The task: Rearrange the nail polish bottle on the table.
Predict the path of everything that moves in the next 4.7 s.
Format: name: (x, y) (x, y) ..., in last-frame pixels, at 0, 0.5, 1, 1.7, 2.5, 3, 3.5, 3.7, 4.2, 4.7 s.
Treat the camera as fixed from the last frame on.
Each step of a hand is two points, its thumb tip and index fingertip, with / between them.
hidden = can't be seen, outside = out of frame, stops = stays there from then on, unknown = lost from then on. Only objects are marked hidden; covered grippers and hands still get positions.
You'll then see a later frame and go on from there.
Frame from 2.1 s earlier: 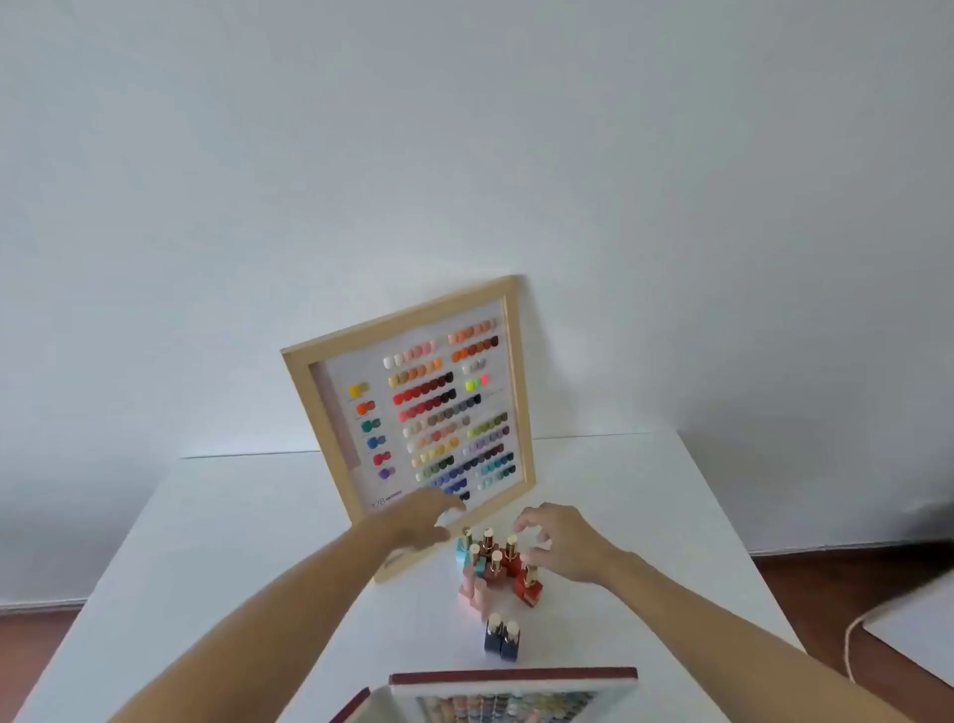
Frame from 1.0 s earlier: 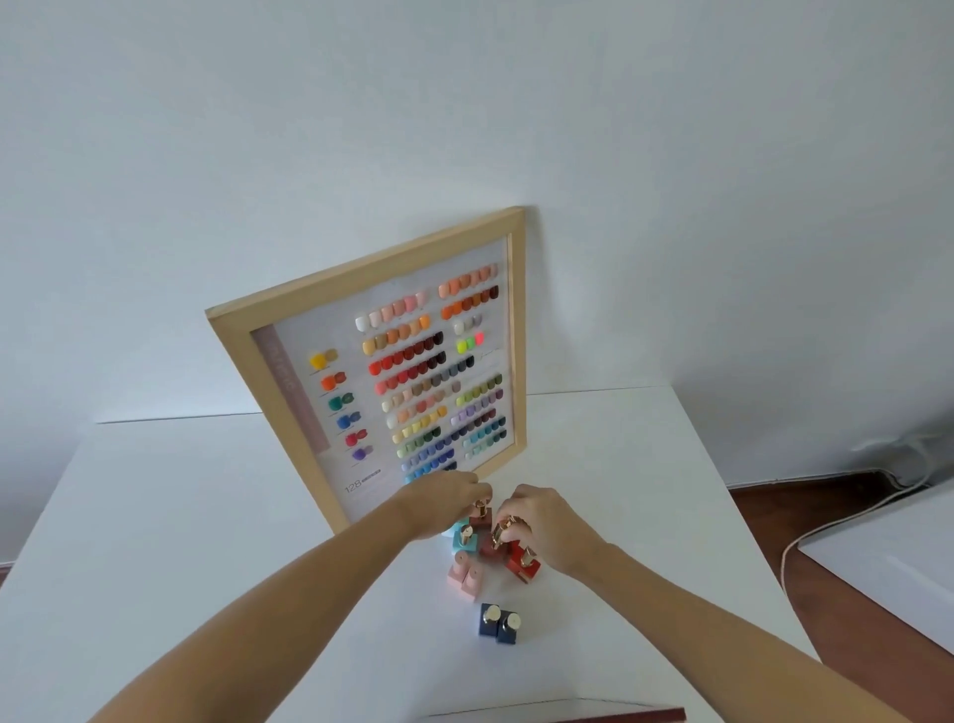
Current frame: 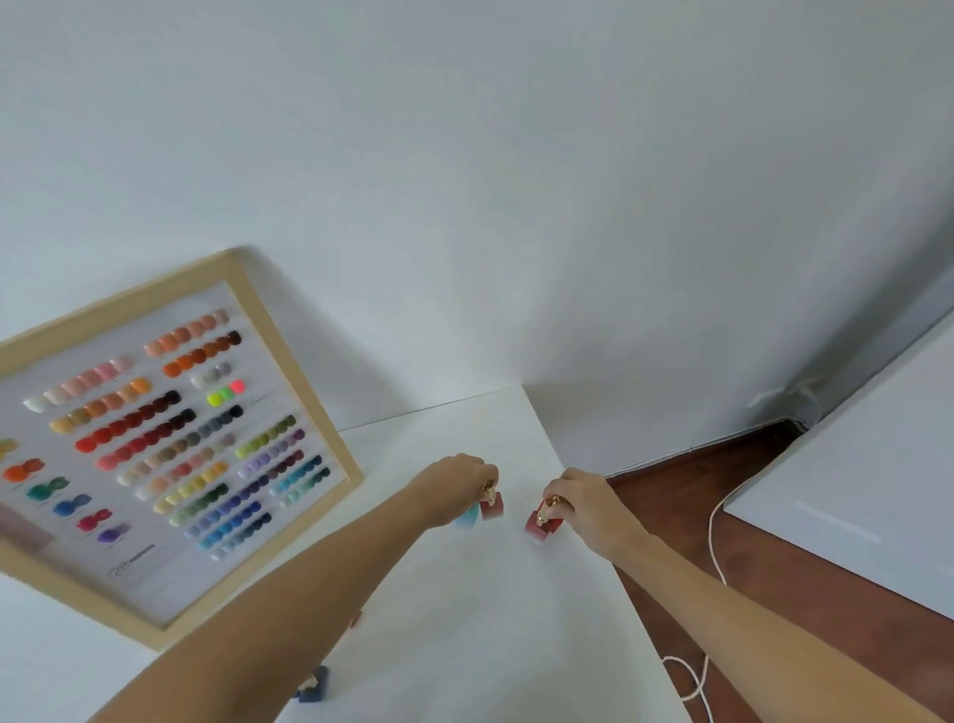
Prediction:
pair of navy nail polish bottles: (312, 686) (312, 686) (312, 686) (312, 686) (287, 687) (311, 679) (436, 624) (496, 600) (586, 561) (575, 541)
teal nail polish bottle: (468, 516) (507, 517) (503, 522) (490, 523) stops
teal nail polish bottle: (266, 605) (266, 605) (266, 605) (266, 605) (266, 605) (270, 598) (284, 536) (354, 521) (509, 545) hidden
mauve nail polish bottle: (490, 504) (524, 506) stops
pink nail polish bottle: (247, 636) (247, 636) (247, 636) (247, 636) (258, 635) (260, 626) (270, 567) (340, 550) (495, 567) (514, 557)
left hand: (472, 484)/(481, 485) (511, 491)/(514, 490) (509, 500)/(518, 483) (322, 531)/(334, 489) (259, 636)/(277, 610) (251, 608)/(268, 596) (261, 547)/(274, 538) (334, 529)/(347, 519) (483, 546)/(491, 549) (497, 536)/(511, 541)
right hand: (552, 507)/(548, 505) (553, 500)/(548, 500) (551, 509)/(543, 484) (443, 521)/(425, 496) (267, 713)/(248, 678) (306, 672)/(301, 659) (442, 611)/(432, 609) (507, 586)/(497, 588) (603, 545)/(593, 545) (586, 522)/(579, 520)

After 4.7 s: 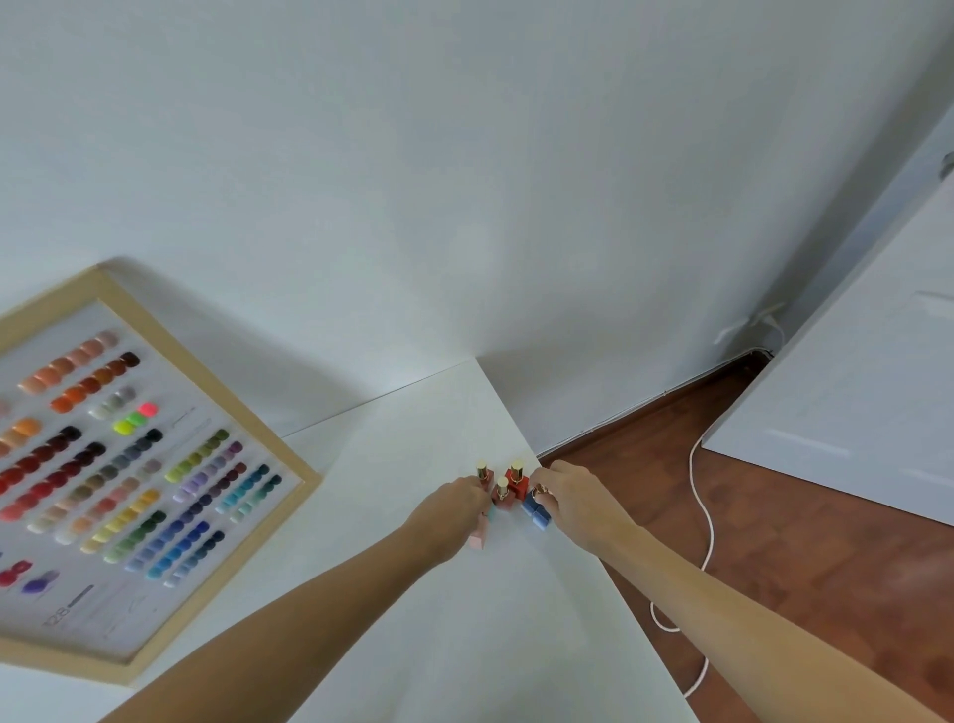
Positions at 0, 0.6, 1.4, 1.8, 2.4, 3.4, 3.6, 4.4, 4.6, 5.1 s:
red nail polish bottle: (261, 639) (261, 639) (261, 639) (261, 639) (323, 624) (530, 533) (521, 528) stops
pink nail polish bottle: (202, 688) (202, 688) (202, 688) (217, 676) (261, 650) (502, 544) (500, 539) stops
left hand: (458, 516)/(473, 518) (470, 524)/(484, 506) (261, 630)/(267, 601) (230, 666)/(245, 636) (259, 626)/(279, 615) (494, 526)/(507, 528) (491, 511)/(503, 514) (462, 517)/(466, 492) (405, 524)/(410, 489) outside
right hand: (543, 489)/(537, 488) (542, 504)/(528, 476) (390, 576)/(375, 549) (298, 621)/(269, 589) (341, 600)/(332, 595) (542, 529)/(532, 521) (536, 521)/(526, 520) (525, 518)/(519, 509) (519, 531)/(509, 512) outside

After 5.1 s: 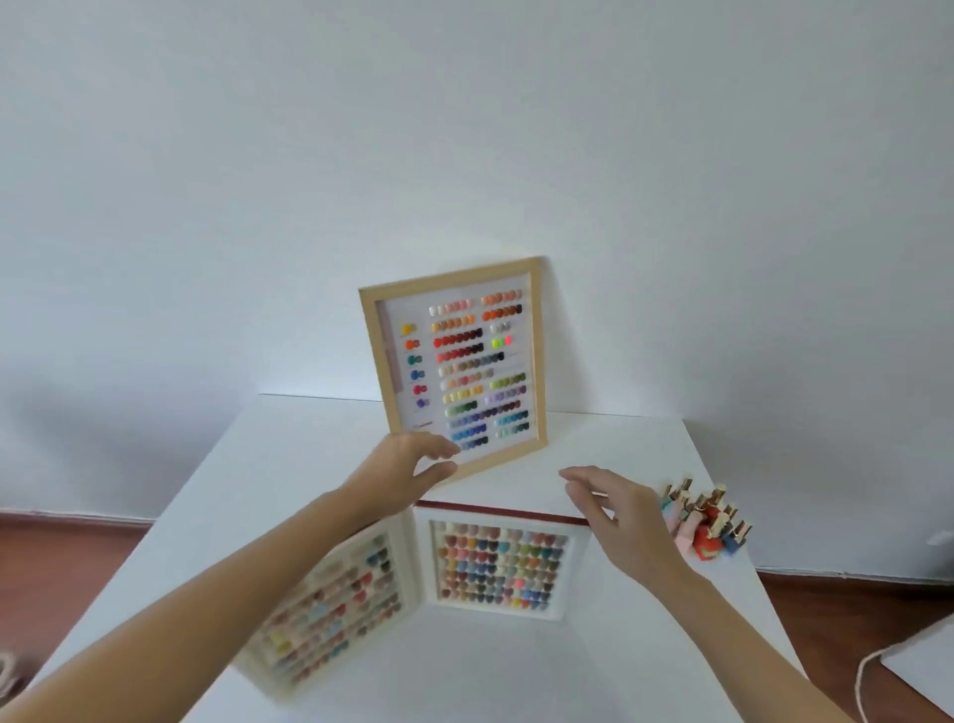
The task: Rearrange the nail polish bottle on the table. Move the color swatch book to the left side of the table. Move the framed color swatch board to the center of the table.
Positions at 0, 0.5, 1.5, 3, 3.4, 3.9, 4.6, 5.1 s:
wood-framed color swatch board: (459, 367) (459, 367) (459, 367) (459, 367) (459, 367) (459, 367) (460, 356) (473, 346)
color swatch book: (420, 578) (436, 565) (282, 534) (211, 486) (165, 496) stops
left hand: (455, 463)/(457, 452) (311, 573)/(346, 526) (96, 543)/(126, 487) (84, 454)/(84, 415) (297, 415)/(286, 370) (404, 422)/(386, 358) (390, 407)/(382, 344) (396, 380)/(392, 320)
right hand: (572, 486)/(560, 476) (525, 538)/(491, 506) (329, 448)/(289, 429) (244, 397)/(217, 371) (393, 405)/(374, 388) (535, 399)/(534, 364) (534, 378)/(541, 324) (541, 380)/(552, 326)

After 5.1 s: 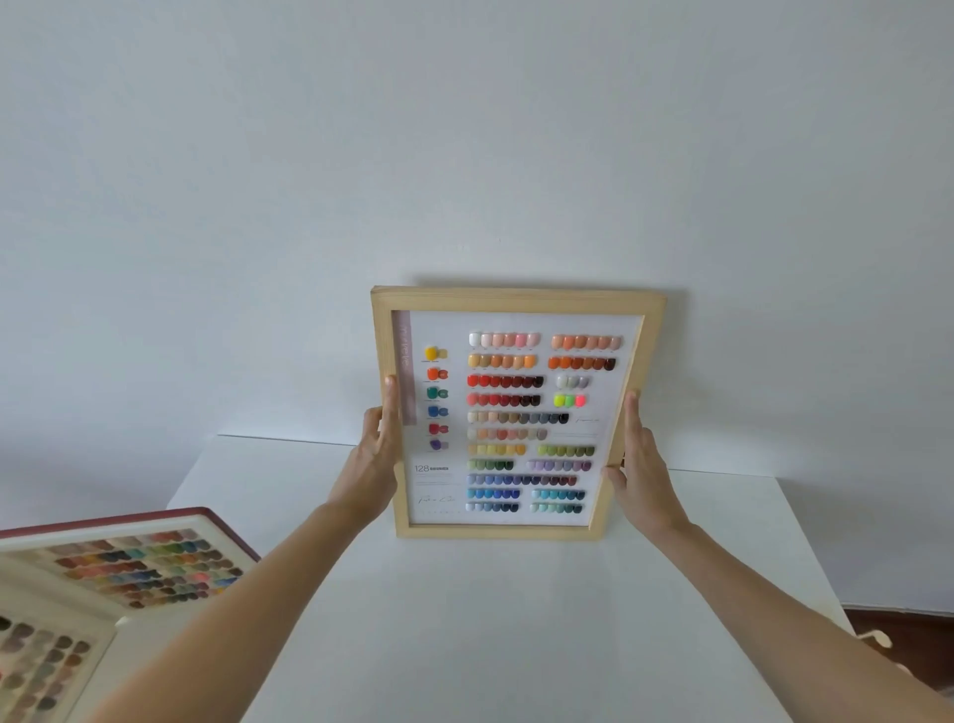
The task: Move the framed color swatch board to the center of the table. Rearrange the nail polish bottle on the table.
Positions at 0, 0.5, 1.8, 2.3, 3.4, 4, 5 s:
wood-framed color swatch board: (511, 414) (514, 402) (488, 399) stops
pair of navy nail polish bottles: hidden hidden hidden outside (903, 713) (944, 684) (791, 486)
pink nail polish bottle: hidden hidden (806, 691) (806, 691) (833, 663) (774, 682) (763, 487)
pink nail polish bottle: hidden hidden outside outside (836, 698) (778, 696) (755, 496)
left hand: (397, 459)/(388, 381) (391, 437)/(394, 361) (535, 552)/(545, 483) (686, 633)/(703, 584) (830, 686)/(830, 684) (750, 658)/(754, 668) (734, 475)/(746, 482)
right hand: (609, 461)/(635, 392) (604, 453)/(634, 384) (767, 602)/(763, 538) outside/(936, 669) (918, 696)/(909, 697) outside/(944, 653) (812, 484)/(802, 487)

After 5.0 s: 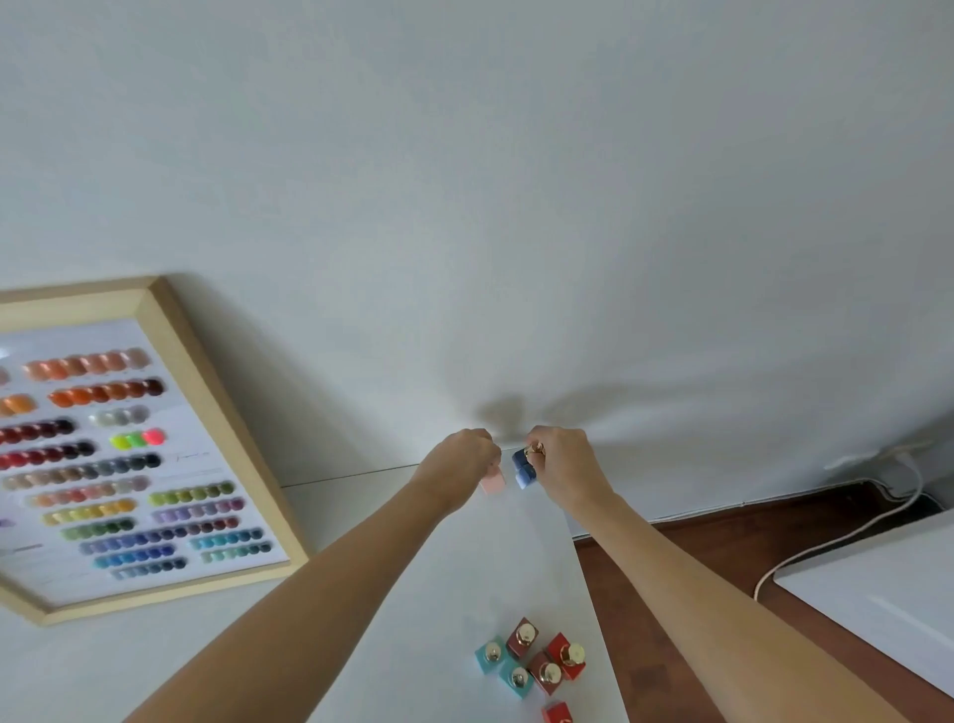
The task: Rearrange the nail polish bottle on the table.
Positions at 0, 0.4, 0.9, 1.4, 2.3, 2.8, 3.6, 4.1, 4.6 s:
teal nail polish bottle: (489, 656) (489, 656) (489, 656) (489, 656) (489, 656) (485, 667) outside outside (413, 718)
teal nail polish bottle: (516, 677) (516, 677) (516, 677) (516, 677) (516, 677) (516, 677) (517, 701) (508, 712) (428, 691)
red nail polish bottle: (566, 656) (566, 656) (566, 656) (566, 656) (566, 656) (572, 663) outside outside (491, 708)
red nail polish bottle: (558, 714) (558, 714) (558, 714) (558, 714) (558, 714) (558, 714) outside outside outside
pink nail polish bottle: (493, 474) (499, 470) (492, 454) (496, 445) stops
pink nail polish bottle: (490, 484) (495, 480) (477, 469) (499, 461) stops
left hand: (467, 464)/(486, 467) (477, 459)/(504, 448) (484, 487)/(469, 455) (487, 473)/(493, 482) (463, 631)/(485, 611) (478, 666)/(493, 651) (498, 705)/(536, 687) (491, 708)/(515, 695) (406, 694)/(431, 671)
right hand: (549, 457)/(541, 461) (540, 457)/(529, 450) (537, 478)/(530, 458) (538, 469)/(527, 471) (601, 606)/(580, 578) (590, 676)/(577, 655) outside outside outside

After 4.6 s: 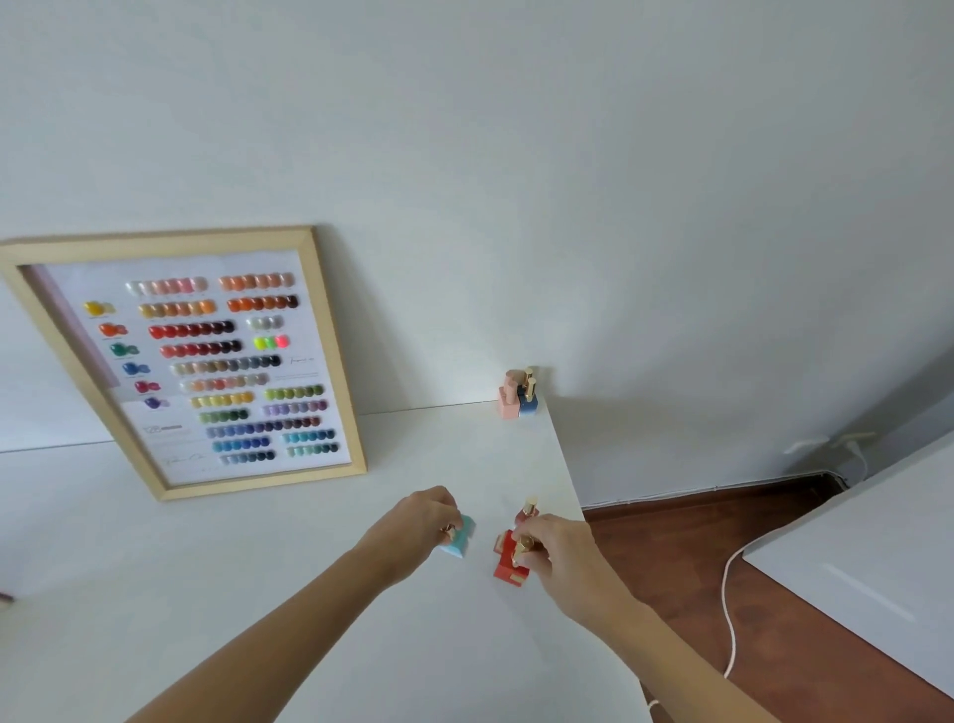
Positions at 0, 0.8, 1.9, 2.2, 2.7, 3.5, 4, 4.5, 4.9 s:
teal nail polish bottle: (453, 544) (452, 427) (472, 408) (473, 411) (480, 405) stops
teal nail polish bottle: (464, 528) (456, 417) (468, 395) (469, 399) (477, 394) stops
mauve nail polish bottle: (526, 514) (526, 514) (526, 514) (526, 514) (526, 514) (526, 514) (495, 514) (450, 435) (454, 415)
mauve nail polish bottle: (543, 538) (543, 538) (543, 538) (543, 538) (543, 538) (543, 538) (538, 532) (506, 474) (473, 431)
red nail polish bottle: (507, 546) (483, 407) (494, 390) stops
red nail polish bottle: (511, 568) (490, 421) (497, 404) stops
left hand: (449, 526)/(466, 517) (440, 414)/(453, 409) (477, 422)/(453, 386) (486, 421)/(466, 412) (493, 414)/(483, 414) (521, 513)/(541, 491) (492, 494)/(499, 489) (436, 420)/(452, 413) (437, 403)/(458, 396)
right hand: (525, 548)/(515, 541) (499, 400)/(487, 396) (523, 398)/(519, 375) (528, 419)/(537, 388) (527, 412)/(531, 402) (581, 516)/(562, 500) (541, 536)/(550, 529) (517, 462)/(513, 452) (486, 419)/(479, 413)

